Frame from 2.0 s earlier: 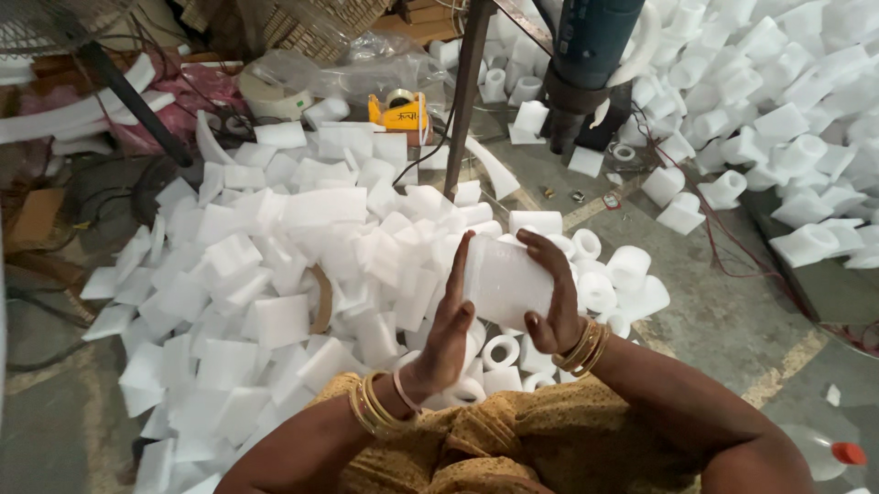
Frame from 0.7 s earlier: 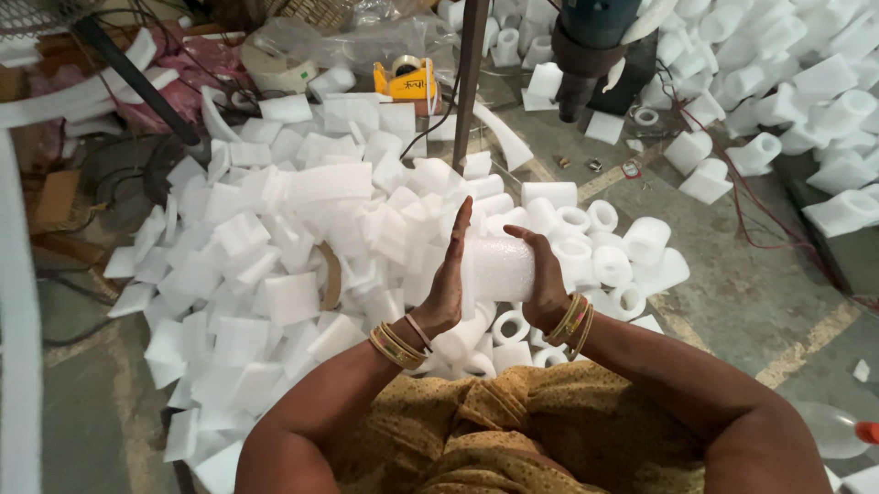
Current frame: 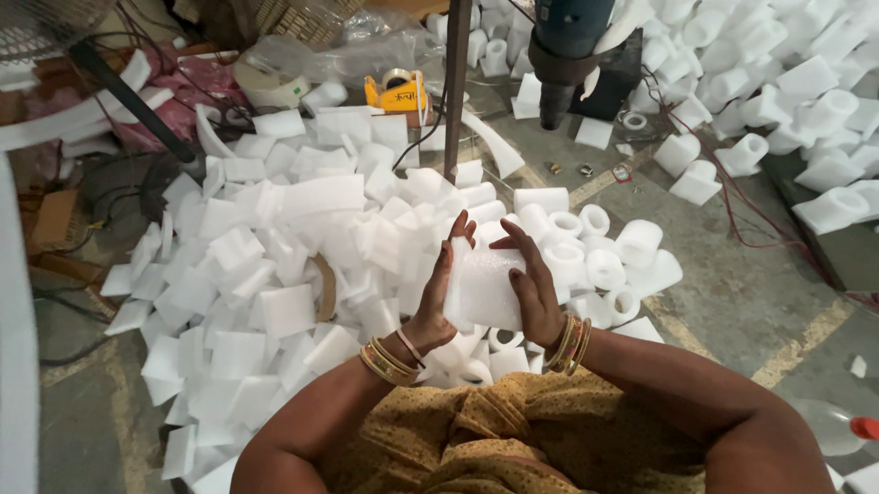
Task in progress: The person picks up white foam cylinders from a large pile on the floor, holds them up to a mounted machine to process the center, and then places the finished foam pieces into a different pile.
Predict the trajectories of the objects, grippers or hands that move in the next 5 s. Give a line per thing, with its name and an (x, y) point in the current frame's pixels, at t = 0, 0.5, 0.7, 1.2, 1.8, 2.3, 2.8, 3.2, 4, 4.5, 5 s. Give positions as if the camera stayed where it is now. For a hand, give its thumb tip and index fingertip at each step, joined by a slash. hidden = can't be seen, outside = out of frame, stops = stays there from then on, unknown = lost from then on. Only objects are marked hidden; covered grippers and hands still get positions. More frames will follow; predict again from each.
white foam cylinder: (564, 263) (564, 263) (564, 263) (564, 263) (564, 263) (564, 263) (572, 263) (583, 263) (488, 264) (472, 248) (514, 188)
white foam square: hidden hidden hidden hidden hidden hidden hidden (404, 298) (478, 283) (478, 270) (500, 225)
left hand: (443, 242)/(463, 214) (464, 254)/(485, 224) (460, 259)/(478, 224) (460, 257)/(473, 233) (419, 287)/(408, 272) (382, 293)/(374, 276) (412, 333)/(393, 310) (395, 291)/(392, 274) (463, 242)/(478, 229) (457, 226)/(481, 221) (459, 188)/(513, 189)
right hand: (514, 274)/(507, 223) (522, 311)/(510, 256) (532, 286)/(516, 240) (535, 274)/(506, 244) (834, 153)/(810, 154) (573, 295)/(574, 264) (564, 287)/(582, 270) (564, 280)/(589, 265) (491, 296)/(511, 201) (485, 263)/(519, 190) (513, 213)/(532, 164)

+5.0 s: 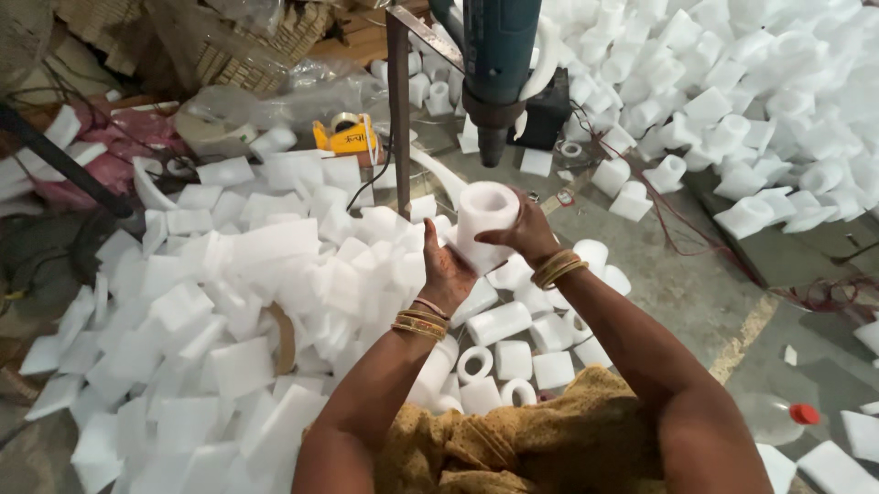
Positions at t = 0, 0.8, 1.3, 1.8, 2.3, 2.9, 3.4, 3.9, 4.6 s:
white foam cylinder: (486, 220) (495, 148) (490, 154) (477, 209) (458, 315) (433, 375) (425, 376) (427, 353) (444, 320)
white foam square: (467, 251) (475, 208) (473, 211) (448, 240) (433, 285) (417, 328) (407, 348) (410, 331) (409, 322)
left hand: (424, 218)/(476, 215) (419, 179)/(481, 177) (421, 181)/(477, 178) (419, 209)/(455, 204) (430, 310)/(427, 241) (381, 298)/(420, 255) (389, 301)/(417, 259) (391, 308)/(411, 262) (399, 294)/(417, 256)
right hand: (479, 239)/(492, 190) (487, 184)/(508, 138) (486, 189)/(507, 142) (481, 242)/(500, 186) (489, 309)/(492, 241) (477, 350)/(466, 277) (462, 367)/(449, 296) (469, 327)/(458, 261) (465, 283)/(446, 255)

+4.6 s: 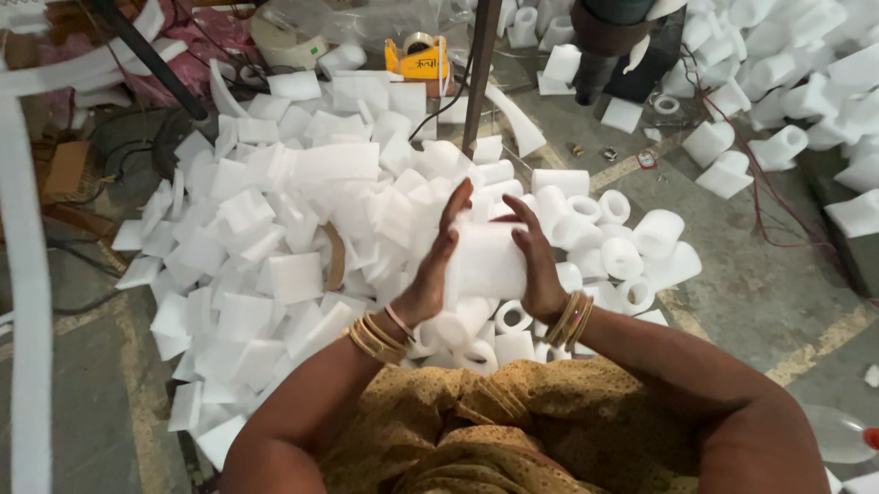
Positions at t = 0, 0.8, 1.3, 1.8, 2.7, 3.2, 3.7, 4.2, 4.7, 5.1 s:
white foam cylinder: (563, 268) (563, 268) (563, 268) (572, 265) (588, 255) (488, 233) (481, 242) (529, 202) (539, 170) (551, 121)
white foam square: hidden hidden hidden (429, 269) (454, 256) (472, 246) (482, 252) (515, 234) (519, 204) (526, 166)
left hand: (448, 230)/(472, 194) (383, 251)/(366, 239) (408, 275)/(396, 251) (417, 304)/(408, 281) (447, 246)/(447, 244) (470, 214)/(486, 205) (475, 210)/(493, 195) (496, 205)/(509, 189) (477, 169)/(527, 171) (475, 131)/(534, 132)
right hand: (519, 230)/(503, 198) (695, 191)/(704, 189) (577, 264)/(577, 245) (564, 297)/(549, 259) (570, 265)/(579, 236) (481, 259)/(487, 192) (493, 261)/(506, 189) (517, 230)/(573, 155) (535, 190)/(564, 137) (548, 140)/(584, 90)

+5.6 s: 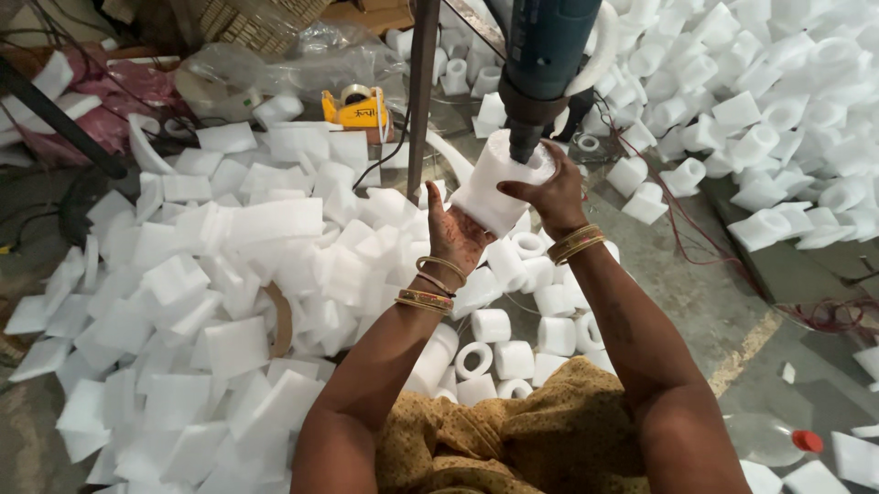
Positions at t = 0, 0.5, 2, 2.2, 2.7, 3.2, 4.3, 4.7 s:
white foam cylinder: (507, 177) (500, 206) (468, 346) (466, 353) (466, 360) (465, 343) hidden hidden
white foam square: (482, 213) (471, 235) (425, 348) (426, 357) (425, 363) (426, 347) hidden hidden
left hand: (424, 182)/(483, 180) (429, 202)/(479, 200) (412, 290)/(457, 255) (422, 304)/(460, 259) (433, 286)/(475, 269) (439, 294)/(449, 247) (364, 301)/(344, 279) (348, 299)/(317, 284)
right hand: (499, 188)/(526, 141) (496, 228)/(523, 172) (484, 386)/(498, 308) (479, 393)/(499, 320) (483, 405)/(485, 360) (490, 360)/(481, 282) (667, 211)/(677, 188) (532, 325)/(512, 301)

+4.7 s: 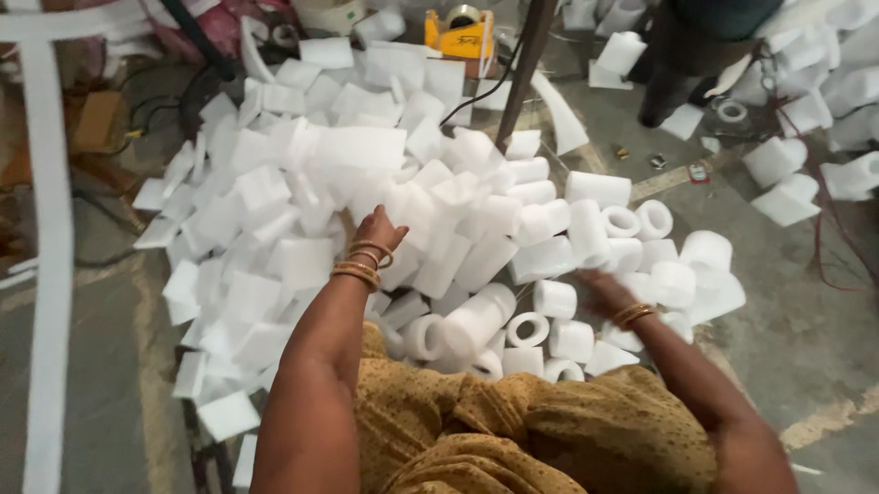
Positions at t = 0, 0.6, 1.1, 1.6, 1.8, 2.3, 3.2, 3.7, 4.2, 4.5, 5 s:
white foam cylinder: (555, 299) (570, 298) (523, 239) (491, 267) (496, 280) (527, 285) (559, 229) (586, 159) (598, 125) (598, 135) (554, 232)
white foam square: hidden (412, 207) (475, 239) (486, 254) (493, 269) (506, 282) (532, 244) (556, 188) (561, 165) (561, 174) (514, 225)
left hand: (406, 230)/(381, 210) (418, 228)/(404, 202) (460, 234)/(468, 209) (469, 223)/(496, 223) (479, 231)/(508, 234) (500, 241)/(525, 251) (486, 196)/(547, 216) (504, 145)/(568, 163) (504, 128)/(570, 143) (509, 136)/(570, 151) (486, 187)/(529, 182)
right hand: (586, 300)/(571, 271) (564, 303)/(564, 302) (546, 277)/(559, 251) (518, 307)/(528, 244) (526, 321)/(529, 251) (539, 331)/(558, 216) (551, 253)/(587, 188) (576, 181)/(603, 123) (583, 155)/(622, 94) (581, 166)/(623, 105) (548, 274)/(598, 191)

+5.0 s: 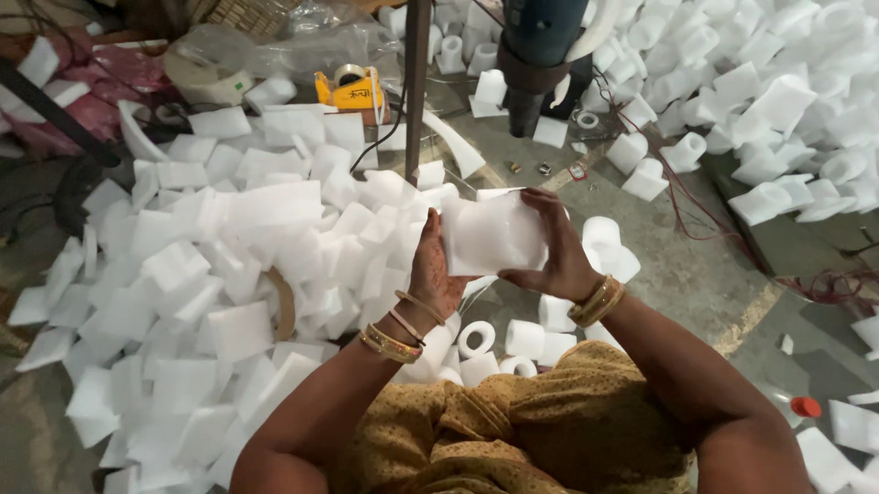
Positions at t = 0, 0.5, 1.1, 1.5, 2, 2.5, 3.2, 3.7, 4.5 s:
white foam cylinder: (505, 233) (467, 286) (465, 285) (468, 294) (472, 290) (450, 267) (546, 295) hidden hidden
white foam square: (464, 240) (430, 289) (423, 287) (432, 301) (436, 293) (415, 274) (523, 309) hidden hidden
left hand: (431, 213)/(465, 202) (397, 259)/(434, 218) (383, 249)/(404, 209) (403, 261)/(417, 226) (404, 246)/(419, 212) (402, 228)/(419, 203) (329, 247)/(314, 247) (325, 278)/(307, 266) (346, 277)/(344, 269)
right hand: (506, 275)/(528, 195) (484, 319)/(495, 235) (489, 257)/(485, 210) (487, 254)/(476, 204) (490, 242)/(470, 215) (489, 237)/(462, 220) (547, 288)/(541, 273) (562, 284)/(555, 272) (506, 359)/(494, 358)

